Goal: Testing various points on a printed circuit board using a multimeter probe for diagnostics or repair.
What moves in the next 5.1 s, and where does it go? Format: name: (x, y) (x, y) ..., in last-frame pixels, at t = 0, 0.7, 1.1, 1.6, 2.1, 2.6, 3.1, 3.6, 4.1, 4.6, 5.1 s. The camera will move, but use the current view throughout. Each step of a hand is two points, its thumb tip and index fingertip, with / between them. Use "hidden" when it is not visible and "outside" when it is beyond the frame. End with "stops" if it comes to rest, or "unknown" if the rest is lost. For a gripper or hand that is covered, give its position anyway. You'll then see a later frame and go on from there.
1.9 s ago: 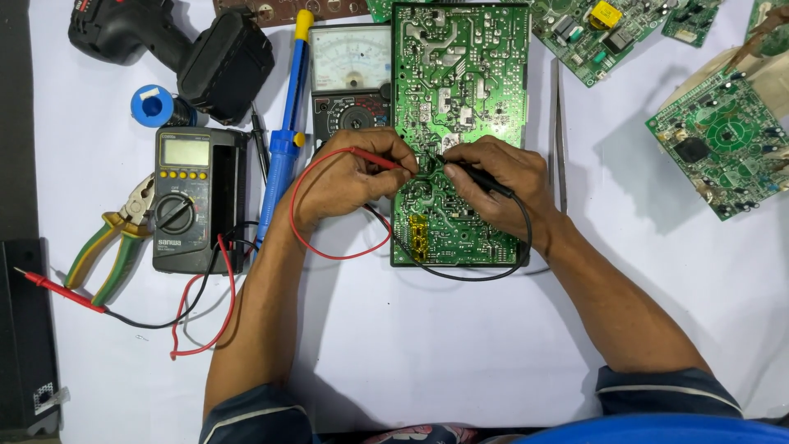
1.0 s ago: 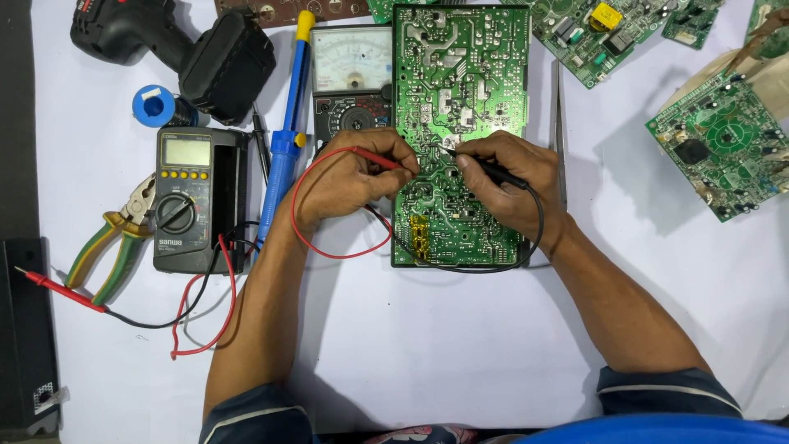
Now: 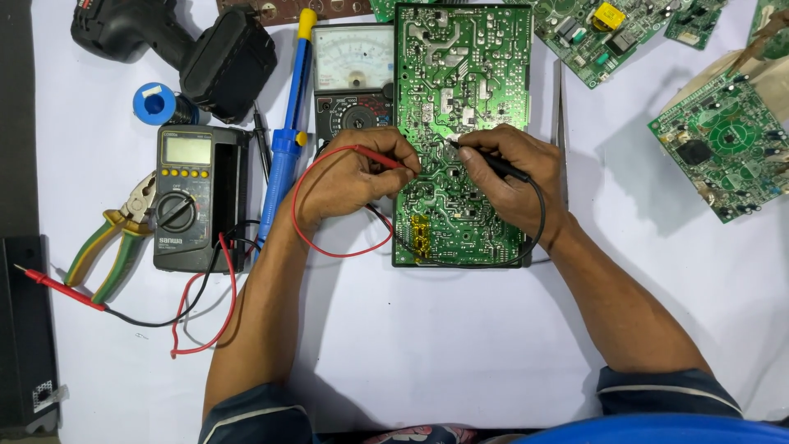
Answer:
black multimeter probe: (497, 163) (489, 154) (497, 154) (501, 143) (509, 140) (508, 139) (515, 133) (516, 125) (515, 120) (504, 115) (506, 119)
right hand: (464, 146)/(459, 139) (462, 141)/(458, 126) (474, 136)/(470, 125) (477, 128)/(475, 116) (486, 128)/(483, 114) (482, 127)/(479, 113) (495, 120)/(490, 108) (496, 111)/(490, 96) (492, 111)/(486, 90) (486, 109)/(480, 83) (488, 113)/(480, 90)

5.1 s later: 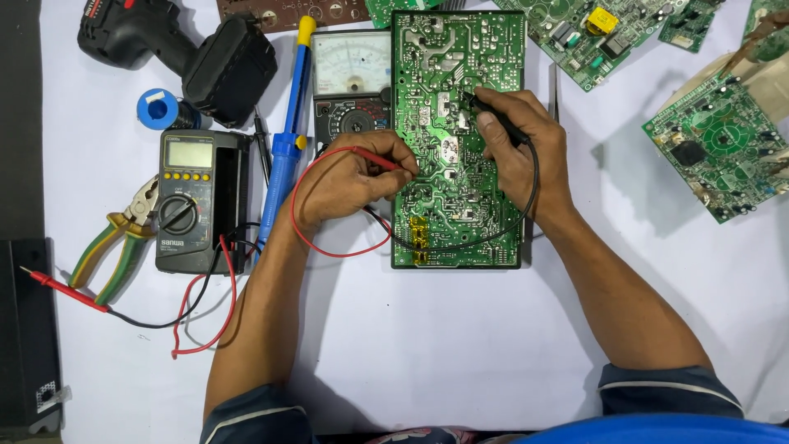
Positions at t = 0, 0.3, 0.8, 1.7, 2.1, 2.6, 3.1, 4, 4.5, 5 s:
black multimeter probe: (503, 121) (499, 121) (495, 122) (480, 123) (488, 133) (494, 137) (480, 143) (453, 171) (447, 170) (504, 140)
right hand: (485, 115)/(477, 93) (483, 117)/(473, 94) (480, 113)/(470, 94) (464, 119)/(456, 95) (465, 124)/(454, 105) (471, 127)/(460, 110) (458, 138)/(448, 119) (437, 156)/(430, 137) (434, 154)/(425, 135) (484, 129)/(483, 107)

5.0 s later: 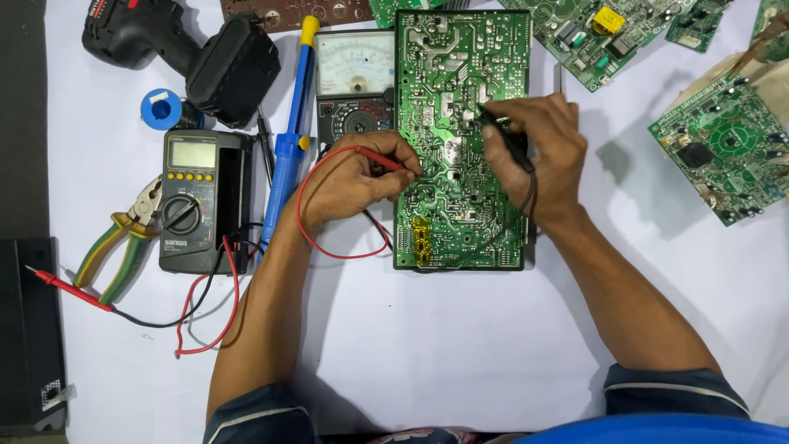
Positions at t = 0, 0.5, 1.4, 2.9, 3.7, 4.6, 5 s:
black multimeter probe: (509, 141) (542, 145) (543, 141) (531, 133) (539, 128) (531, 134) (540, 153)
right hand: (489, 129)/(488, 108) (513, 125)/(511, 119) (515, 121)/(513, 114) (500, 109)/(501, 102) (505, 106)/(504, 102) (499, 108)/(499, 107) (502, 127)/(500, 131)

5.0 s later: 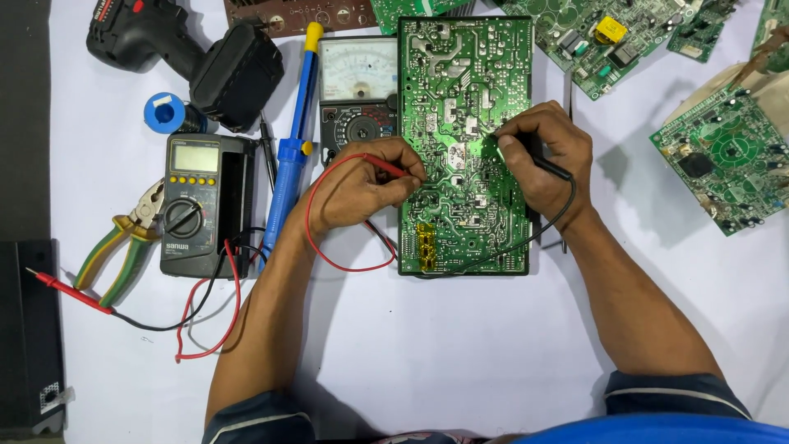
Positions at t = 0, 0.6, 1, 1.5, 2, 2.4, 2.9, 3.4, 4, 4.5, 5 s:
black multimeter probe: (541, 160) (545, 163) (546, 160) (549, 160) (550, 160) (550, 162) (558, 157) (558, 175) (549, 178) (556, 176) (560, 179)
right hand: (504, 135)/(502, 138) (507, 138)/(507, 140) (508, 135)/(508, 138) (508, 137)/(507, 140) (507, 139)/(510, 142) (514, 134)/(514, 140) (520, 133)/(521, 138) (508, 161)/(517, 163) (497, 172)/(510, 168) (501, 168)/(511, 167) (504, 170)/(517, 169)

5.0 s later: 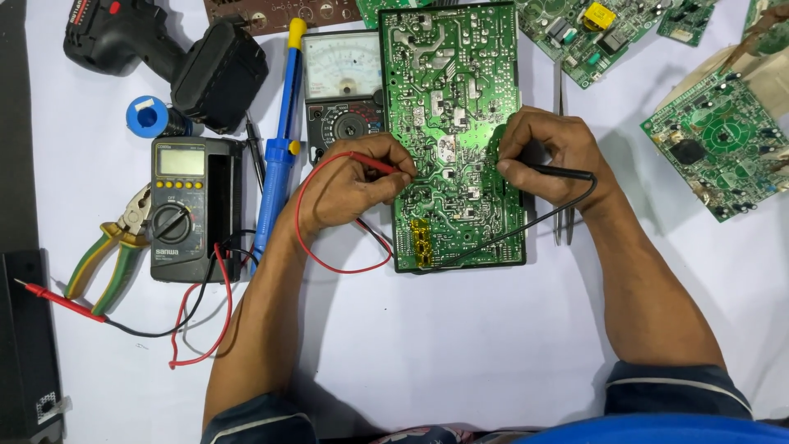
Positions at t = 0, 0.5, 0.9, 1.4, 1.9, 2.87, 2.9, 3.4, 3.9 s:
right hand: (494, 163)/(507, 162) (497, 166)/(511, 166) (499, 167)/(509, 165) (497, 170)/(509, 168) (501, 165)/(510, 162) (488, 180)/(500, 176) (487, 184)/(500, 179) (482, 188)/(493, 184) (482, 191)/(491, 187)

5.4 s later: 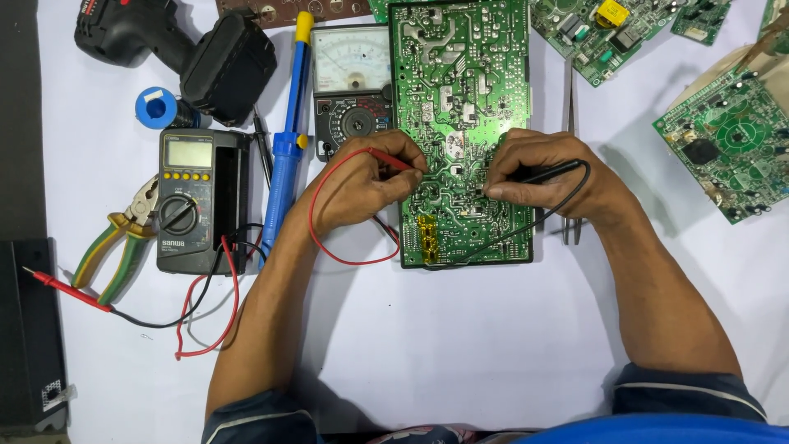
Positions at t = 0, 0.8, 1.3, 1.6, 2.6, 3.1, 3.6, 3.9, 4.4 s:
black multimeter probe: (542, 175) (550, 167) (562, 173) (563, 176) (566, 176) (573, 192) (575, 183) stops
right hand: (485, 195)/(492, 191) (491, 177)/(500, 179) (499, 188)/(515, 192) (504, 193)/(521, 197) (506, 199)/(524, 203) (526, 218)/(519, 213) (525, 212)/(517, 210) (522, 208)/(522, 208) (528, 211)/(519, 209)

